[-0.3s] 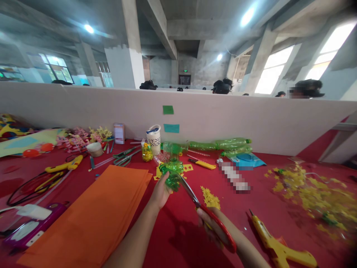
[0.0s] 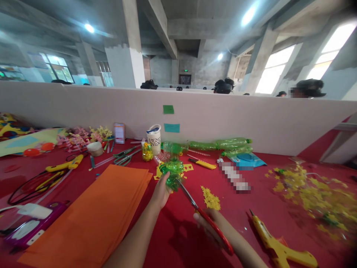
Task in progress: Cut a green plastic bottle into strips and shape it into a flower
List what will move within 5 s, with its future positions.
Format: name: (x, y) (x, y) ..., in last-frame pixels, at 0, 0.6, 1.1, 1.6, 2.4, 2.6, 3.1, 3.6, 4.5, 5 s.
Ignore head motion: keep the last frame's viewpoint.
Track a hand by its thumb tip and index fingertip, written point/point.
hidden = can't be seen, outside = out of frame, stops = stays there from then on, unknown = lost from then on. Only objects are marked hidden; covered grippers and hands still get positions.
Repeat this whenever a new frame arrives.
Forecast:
green plastic bottle top: (171, 179) (171, 179) (170, 181) (172, 182) (174, 184) stops
left hand: (170, 172)/(173, 172) (171, 173)/(172, 172) (171, 175)/(170, 172) (174, 177)/(173, 173) (177, 181)/(177, 176) (177, 181)/(177, 174) (179, 183)/(180, 177) (179, 183)/(179, 176) (180, 185)/(181, 181) (179, 187)/(180, 178)

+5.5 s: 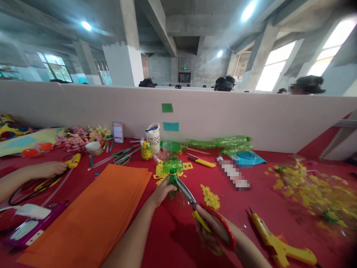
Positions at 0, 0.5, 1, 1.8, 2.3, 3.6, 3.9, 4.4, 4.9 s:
green plastic bottle top: (173, 185) (174, 184) (175, 185) (176, 186) (168, 176) stops
red-handled scissors: (199, 208) (196, 207) (197, 207) (199, 206) (201, 208) (200, 211) (200, 210) (198, 212) (196, 216)
left hand: (176, 188)/(177, 180) (178, 185)/(180, 180) (179, 186)/(181, 181) (179, 187)/(181, 179) (165, 174)/(170, 169) (161, 170)/(167, 165) (161, 170)/(165, 163) (165, 174)/(169, 165) (162, 172)/(166, 165)
right hand: (199, 204)/(197, 231) (193, 206)/(194, 227) (194, 205)/(198, 229) (194, 205)/(200, 229) (194, 209)/(202, 220) (191, 215)/(203, 225) (193, 215)/(205, 225) (190, 220)/(204, 226) (189, 223)/(202, 228)

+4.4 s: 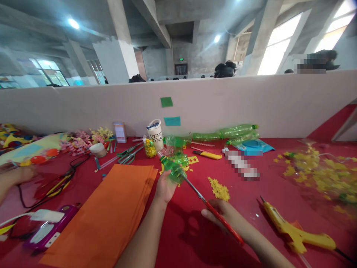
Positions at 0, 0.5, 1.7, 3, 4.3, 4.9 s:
green plastic bottle top: (173, 170) (172, 171) (172, 171) (176, 172) (186, 180) (186, 181)
left hand: (171, 170)/(174, 161) (168, 169)/(171, 161) (167, 170)/(170, 161) (174, 172)/(176, 163) (187, 181)/(191, 172) (187, 183)/(191, 174)
right hand: (201, 213)/(216, 218) (200, 217)/(214, 221) (200, 218)/(213, 224) (197, 211)/(209, 226) (200, 204)/(208, 220) (197, 207)/(208, 221)

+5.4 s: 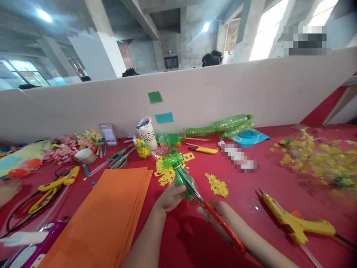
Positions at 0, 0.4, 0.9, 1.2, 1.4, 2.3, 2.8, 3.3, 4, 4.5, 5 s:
green plastic bottle top: (184, 182) (175, 179) (174, 178) (165, 171) (164, 171) (169, 172) (173, 174) (179, 178) (183, 182) stops
left hand: (185, 186)/(189, 179) (175, 184)/(179, 168) (174, 186)/(178, 169) (162, 170)/(165, 164) (162, 168)/(164, 165) (167, 170)/(170, 164) (175, 175)/(177, 171) (182, 181)/(184, 176) (189, 185)/(190, 180) (188, 185)/(190, 182) (185, 184)/(186, 173)
right hand: (196, 212)/(211, 220) (204, 214)/(211, 228) (204, 213)/(212, 227) (202, 217)/(217, 219) (201, 219)/(217, 221) (198, 211)/(213, 222) (199, 208)/(212, 222) (201, 208)/(212, 221) (199, 201)/(209, 219) (196, 208)/(212, 218) (200, 202)/(208, 218)

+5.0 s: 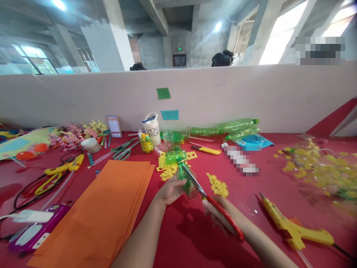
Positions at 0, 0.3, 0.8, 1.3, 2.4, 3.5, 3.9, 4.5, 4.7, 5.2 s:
green plastic bottle top: (185, 177) (169, 165) (170, 166) (172, 167) (179, 173) (184, 177) (187, 178) stops
left hand: (188, 181)/(189, 170) (168, 165)/(171, 162) (168, 165)/(171, 160) (171, 166)/(173, 162) (181, 174)/(184, 168) (186, 179)/(189, 172) (189, 180)/(192, 177) (193, 184)/(196, 179) (193, 183)/(196, 176) (188, 180)/(191, 172)
right hand: (201, 199)/(208, 215) (200, 211)/(215, 216) (200, 214)/(216, 218) (201, 207)/(214, 218) (202, 207)/(215, 219) (203, 202)/(211, 220) (199, 203)/(208, 218) (199, 201)/(208, 215) stops

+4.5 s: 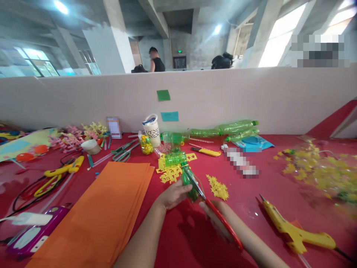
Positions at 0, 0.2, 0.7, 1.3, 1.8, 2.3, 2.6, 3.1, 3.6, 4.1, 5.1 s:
green plastic bottle top: (190, 183) (190, 183) (187, 182) (168, 166) (169, 166) (172, 168) (173, 168) (172, 168) (176, 172) (182, 177) (189, 182)
left hand: (193, 186)/(196, 181) (193, 186)/(196, 178) (188, 182)/(191, 175) (165, 166)/(168, 161) (168, 165)/(170, 163) (173, 166)/(175, 165) (173, 167)/(175, 165) (173, 168)/(175, 165) (177, 170)/(180, 170) (184, 178)/(186, 173) (191, 184)/(193, 179)
right hand: (199, 204)/(208, 218) (197, 205)/(211, 216) (200, 204)/(209, 217) (202, 212)/(218, 219) (203, 212)/(218, 218) (202, 214)/(217, 219) (202, 211)/(216, 219) (199, 212)/(214, 221) (198, 211)/(214, 220) (199, 209)/(214, 219) (199, 204)/(210, 219)

